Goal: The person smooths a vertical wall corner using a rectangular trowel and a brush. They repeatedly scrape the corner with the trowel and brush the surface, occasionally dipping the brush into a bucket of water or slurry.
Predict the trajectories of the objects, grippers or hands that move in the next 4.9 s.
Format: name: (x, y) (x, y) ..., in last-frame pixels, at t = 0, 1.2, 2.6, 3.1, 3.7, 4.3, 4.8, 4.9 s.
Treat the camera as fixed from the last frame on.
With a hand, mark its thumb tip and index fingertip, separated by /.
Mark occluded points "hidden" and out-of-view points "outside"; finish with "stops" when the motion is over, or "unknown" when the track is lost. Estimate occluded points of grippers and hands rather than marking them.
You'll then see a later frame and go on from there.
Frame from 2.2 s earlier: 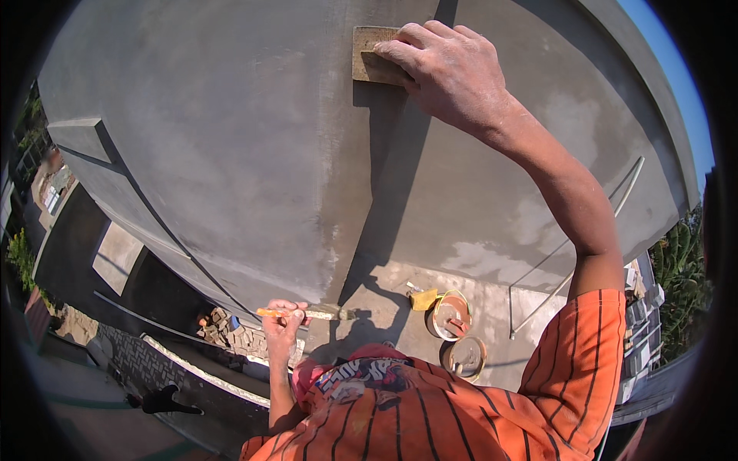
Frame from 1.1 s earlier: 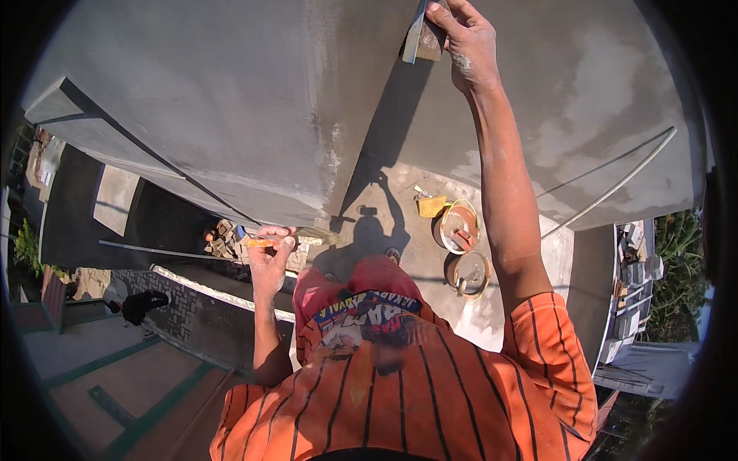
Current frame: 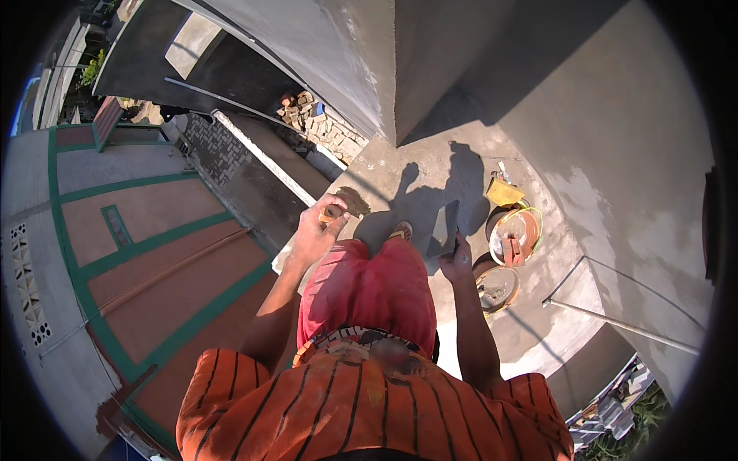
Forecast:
rectangular plastering trowel: (451, 228) (405, 153) (412, 145) (407, 144) (409, 145) (397, 146) (408, 142) (404, 143)
orange-handled paintbrush: (341, 206) (364, 170) (413, 149) (415, 126) (417, 144) (358, 183) (395, 163) (394, 167)
left hand: (348, 218)/(343, 210) (365, 177)/(364, 171) (421, 150)/(418, 136) (442, 123)/(438, 112) (433, 140)/(428, 131) (361, 181)/(357, 178) (398, 164)/(395, 160) (397, 169)/(395, 165)
right hand: (455, 231)/(445, 223) (409, 152)/(412, 147) (415, 145)/(418, 141) (412, 144)/(414, 140) (414, 145)/(417, 140) (401, 144)/(401, 142) (410, 142)/(410, 140) (407, 142)/(408, 140)

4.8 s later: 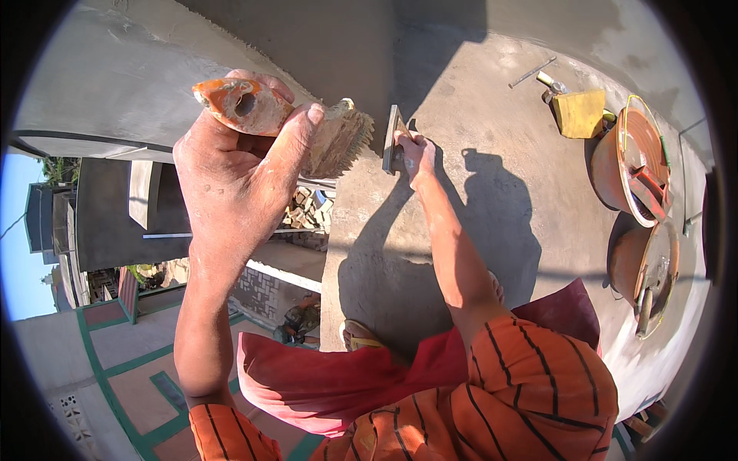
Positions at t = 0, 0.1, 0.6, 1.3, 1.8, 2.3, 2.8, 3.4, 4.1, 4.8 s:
rectangular plastering trowel: (393, 139) (388, 143) (375, 103) (380, 87) (359, 84) (345, 100) (316, 72) (292, 19) outside hidden
orange-handled paintbrush: (302, 127) (304, 138) (291, 265) (300, 264) (294, 265) (298, 265) (303, 269) (308, 274) (310, 269) (309, 250)
left hand: (311, 122)/(295, 116) (319, 138)/(301, 130) (291, 263)/(280, 262) (299, 259)/(289, 261) (296, 267)/(286, 263) (300, 266)/(292, 263) (305, 270)/(296, 265) (305, 275)/(295, 269) (309, 271)/(300, 266) (316, 248)/(306, 240)
right hand: (395, 136)/(396, 135) (390, 138)/(391, 135) (379, 113)/(389, 99) (385, 101)/(393, 88) (368, 92)/(370, 77) (350, 112)/(358, 91) (327, 81)/(338, 57) (294, 23)/outside outside unknown

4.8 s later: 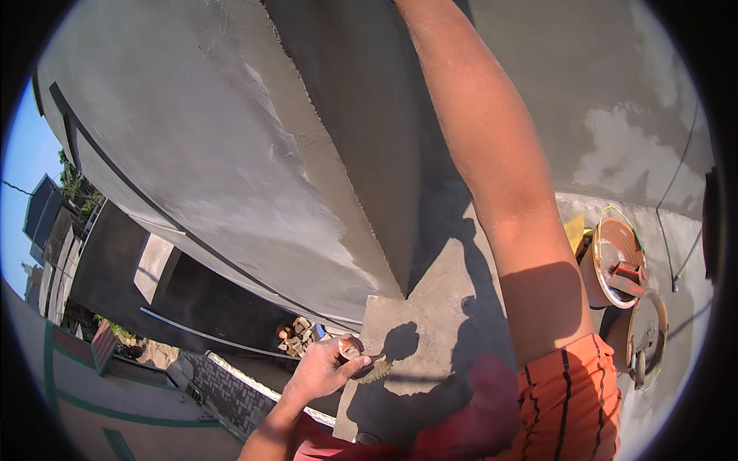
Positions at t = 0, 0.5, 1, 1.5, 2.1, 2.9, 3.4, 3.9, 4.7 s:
rectangular plastering trowel: (355, 44) outside (437, 262) (406, 289) (418, 305) (397, 282) (394, 266) (404, 296) (391, 313)
orange-handled paintbrush: (362, 361) (372, 352) (361, 365) (354, 366) (357, 341) (354, 345) (353, 347) (350, 348) (337, 343)
left hand: (369, 359)/(359, 354) (375, 349)/(367, 344) (364, 364)/(355, 359) (357, 366)/(346, 362) (347, 334)/(340, 329) (343, 337)/(336, 332) (342, 340)/(335, 335) (339, 342)/(333, 337) (322, 335)/(315, 330)
right hand: outside outside (442, 252)/(435, 250) (409, 278)/(405, 280) (431, 294)/(413, 293) (399, 279)/(403, 271) (395, 256)/(394, 252) (409, 284)/(408, 285) (392, 315)/(398, 314)

